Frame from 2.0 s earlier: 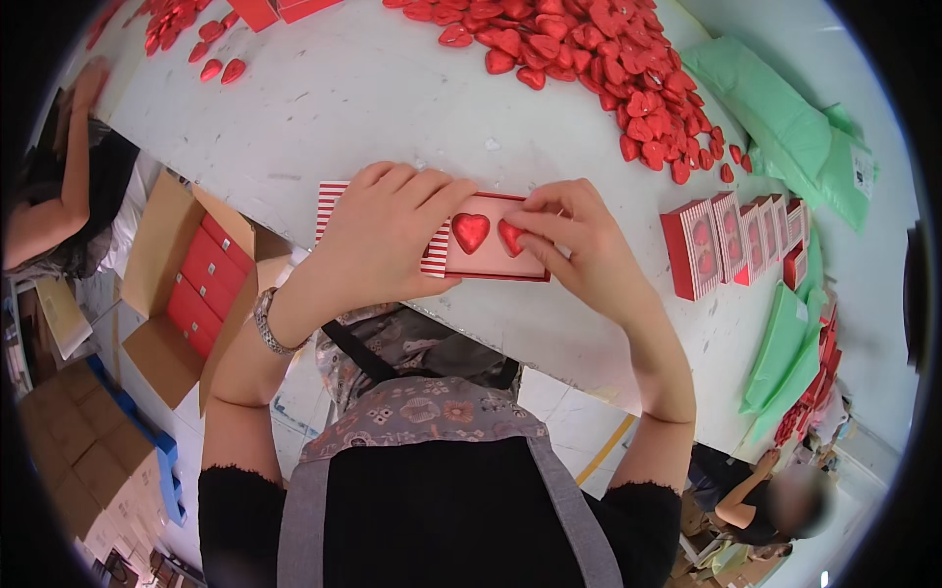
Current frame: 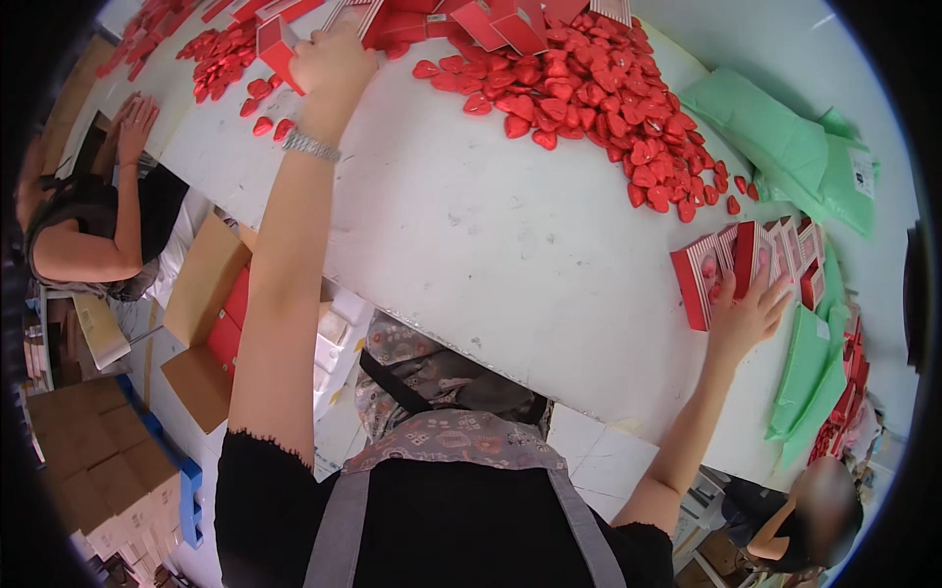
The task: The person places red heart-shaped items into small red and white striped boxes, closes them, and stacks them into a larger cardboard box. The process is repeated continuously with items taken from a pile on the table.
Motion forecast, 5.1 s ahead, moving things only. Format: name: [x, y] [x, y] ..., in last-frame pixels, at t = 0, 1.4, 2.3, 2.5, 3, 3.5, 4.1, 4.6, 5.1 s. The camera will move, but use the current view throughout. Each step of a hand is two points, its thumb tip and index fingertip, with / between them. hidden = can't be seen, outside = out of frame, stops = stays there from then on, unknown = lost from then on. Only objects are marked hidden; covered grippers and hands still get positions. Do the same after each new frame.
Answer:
red and white striped window box: [350, 21] [480, 280] [465, 262] [473, 264] [472, 265] [472, 260] [474, 266] [481, 267] [527, 292]
red foil heart: hidden [562, 108] [493, 265] [502, 264] [502, 264] [502, 264] [502, 264] [495, 264] [520, 286]
red foil heart: [545, 140] [545, 140] [545, 140] [549, 141] [571, 191] [539, 266] [536, 268] [534, 267] hidden
left hand: [366, 61]/[343, 33] [476, 314]/[501, 237] [472, 298]/[488, 225] [470, 296]/[491, 225] [471, 297]/[492, 224] [469, 297]/[491, 223] [469, 305]/[480, 210] [490, 295]/[498, 222] [479, 261]/[506, 191]
right hand: [731, 281]/[760, 260] [554, 123]/[562, 100] [513, 251]/[517, 232] [551, 149]/[555, 138] [570, 190]/[586, 173] [536, 273]/[551, 263] [525, 297]/[535, 245] [510, 315]/[532, 224] [542, 327]/[540, 259]

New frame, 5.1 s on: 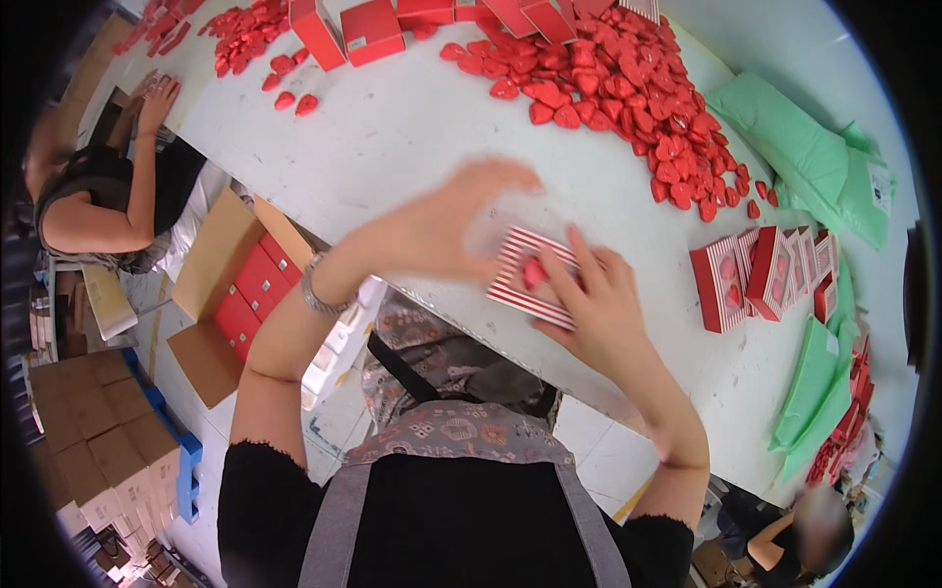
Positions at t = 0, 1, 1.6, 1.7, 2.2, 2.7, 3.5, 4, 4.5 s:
red and white striped window box: [542, 279] [797, 254] stops
red and white striped window box: hidden [477, 235] [490, 236] [484, 249] [486, 251] stops
red foil heart: hidden hidden hidden hidden [658, 187] [558, 249] [516, 245] stops
red foil heart: hidden hidden hidden hidden hidden [648, 209] [648, 209] [629, 225] [558, 258]
left hand: [493, 246]/[523, 175] [434, 225]/[426, 212] [483, 247]/[458, 198] [495, 262]/[474, 173] [476, 287]/[516, 209] [490, 286]/[521, 211] stops
right hand: [554, 317]/[556, 246] [510, 285]/[520, 208] [508, 290]/[510, 210] [509, 291]/[516, 208] [555, 272]/[577, 198] [556, 249]/[553, 238] [547, 272]/[542, 250] [630, 242]/[639, 216] [565, 275]/[560, 250]

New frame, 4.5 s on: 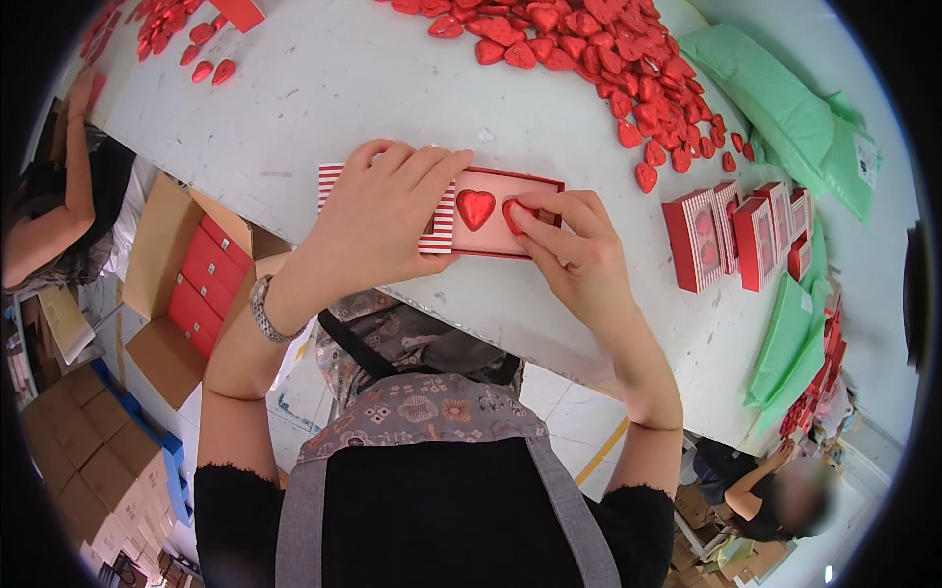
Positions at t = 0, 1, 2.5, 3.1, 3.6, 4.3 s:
red and white striped window box: [442, 210] [451, 222] [739, 245] stops
red and white striped window box: [238, 12] [238, 12] [444, 211] [453, 232] [437, 222] [448, 223]
red foil heart: [517, 216] [482, 228] hidden hidden hidden hidden
red foil heart: [646, 176] [646, 176] [646, 176] [647, 175] [488, 221] [487, 220]
red foil heart: [629, 135] [629, 135] [629, 135] [629, 135] [629, 135] [545, 219]
left hand: [439, 245]/[468, 155] [483, 253]/[489, 172] [384, 226]/[351, 144] [424, 264]/[452, 176] [460, 258]/[466, 173] [450, 260]/[457, 174]
right hand: [525, 233]/[519, 206] [474, 276]/[530, 144] [466, 275]/[484, 172] [633, 181]/[656, 159] [503, 231]/[500, 211] [567, 211]/[558, 195]

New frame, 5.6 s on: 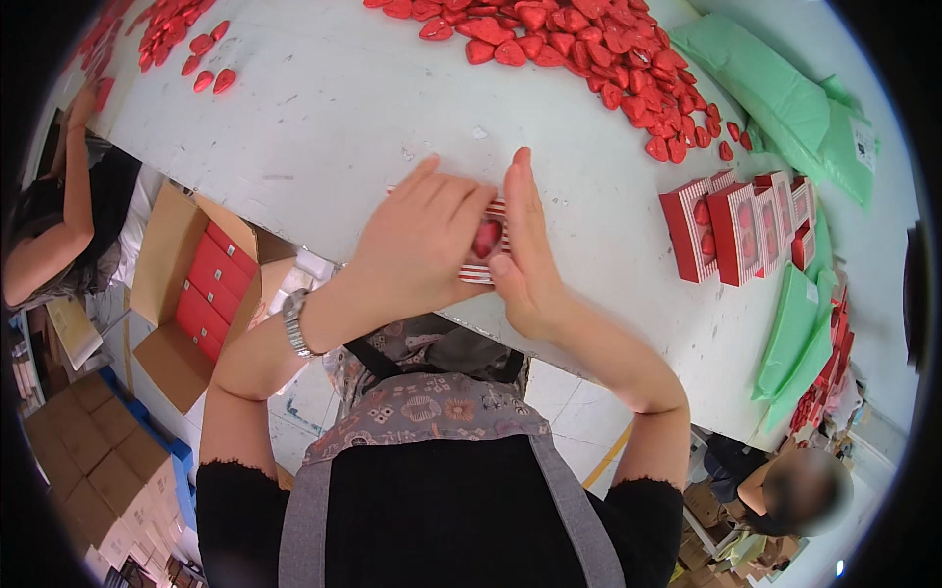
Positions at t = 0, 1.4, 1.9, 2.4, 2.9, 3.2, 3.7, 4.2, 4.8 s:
red and white striped window box: [449, 235] [735, 225] stops
red and white striped window box: hidden outside [455, 77] [455, 77] [511, 57] [585, 96] [458, 186] [443, 206] [466, 224]
red and white striped window box: hidden outside [385, 36] stops
red foil heart: hidden [326, 300] [317, 321] [361, 303] [347, 317] hidden hidden hidden hidden
left hand: [484, 266]/[488, 191] outside [278, 201]/[261, 185] [379, 329]/[371, 316] [364, 317]/[366, 294] [483, 186]/[456, 81] [430, 196]/[432, 67] [345, 159]/[383, 139] [431, 198]/[410, 149]
right hand: [490, 252]/[519, 163] [352, 264]/[301, 190] [422, 242]/[392, 222] [446, 166]/[453, 96] [533, 65]/[541, 32] [640, 116]/[602, 89] [479, 228]/[514, 93] [491, 203]/[514, 162] [478, 274]/[499, 187]

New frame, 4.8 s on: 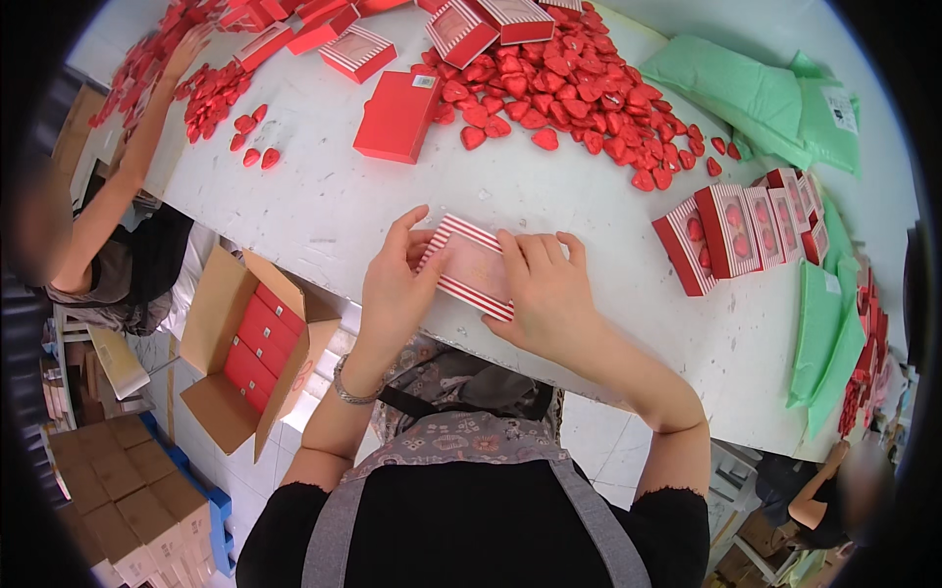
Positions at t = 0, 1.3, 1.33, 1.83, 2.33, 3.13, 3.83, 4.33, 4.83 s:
red and white striped window box: [475, 268] [433, 270] [433, 269] [443, 268] [443, 267] [442, 267] [464, 277] [482, 275] [575, 268]
red foil heart: [545, 138] [474, 266] [474, 264] [474, 264] [474, 264] [474, 264] hidden hidden [567, 254]
red foil heart: [593, 141] [593, 141] [593, 141] [567, 138] [539, 269] [531, 265] [502, 276] [556, 278] [608, 280]
left hand: [448, 251]/[428, 212] [467, 305]/[464, 230] stops
right hand: [496, 314]/[503, 236] [488, 263]/[478, 252] [489, 265]/[479, 253] [541, 150]/[542, 132] [522, 265]/[513, 249] [516, 285]/[512, 260] [494, 327]/[514, 218] [486, 315]/[523, 214] [578, 312]/[617, 239]

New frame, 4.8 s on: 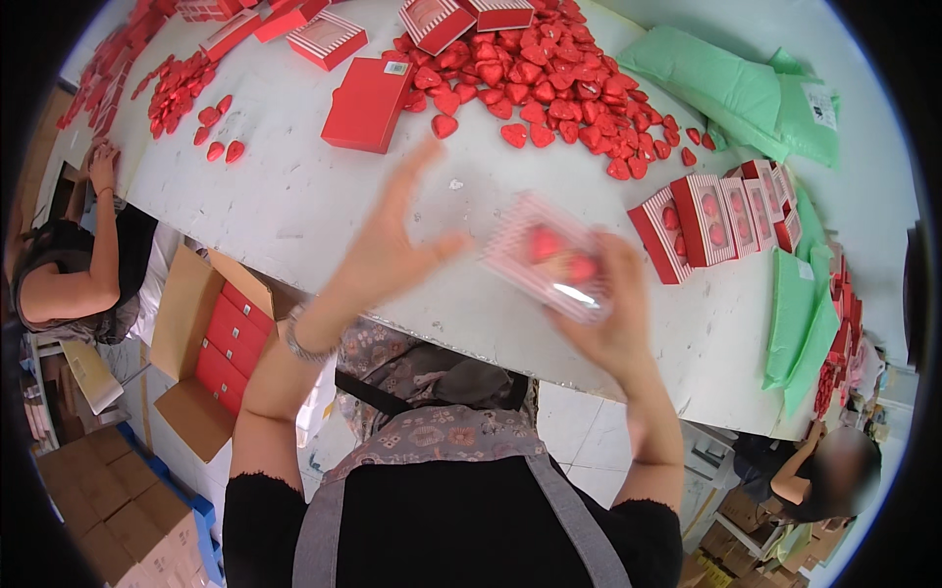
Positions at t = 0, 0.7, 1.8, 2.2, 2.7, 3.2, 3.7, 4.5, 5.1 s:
red and white striped window box: [552, 259] [705, 219] stops
red and white striped window box: [367, 103] [436, 241] [460, 228] [435, 240] [407, 252] [395, 255] [400, 257] [404, 256] [409, 255]
red foil heart: [443, 126] [443, 126] [443, 126] [443, 126] [443, 126] [443, 126] [442, 200] [428, 250] [434, 248]
red foil heart: [514, 135] [514, 135] [514, 135] [514, 135] [514, 135] [514, 135] [514, 135] [514, 135] [469, 240]
left hand: [460, 238]/[439, 149] [381, 206]/[407, 217] [414, 244]/[374, 190] [407, 242]/[399, 209] [403, 301]/[405, 201] [380, 296]/[367, 209] [419, 294]/[405, 213] [425, 292]/[411, 212] [422, 292]/[413, 211]
right hand: [555, 303]/[595, 229] [480, 291]/[461, 200] [460, 242]/[513, 174] [450, 274]/[447, 196] [470, 298]/[469, 215] [473, 282]/[467, 207] [459, 217]/[454, 196] [444, 258]/[439, 235] [497, 240]/[487, 224]

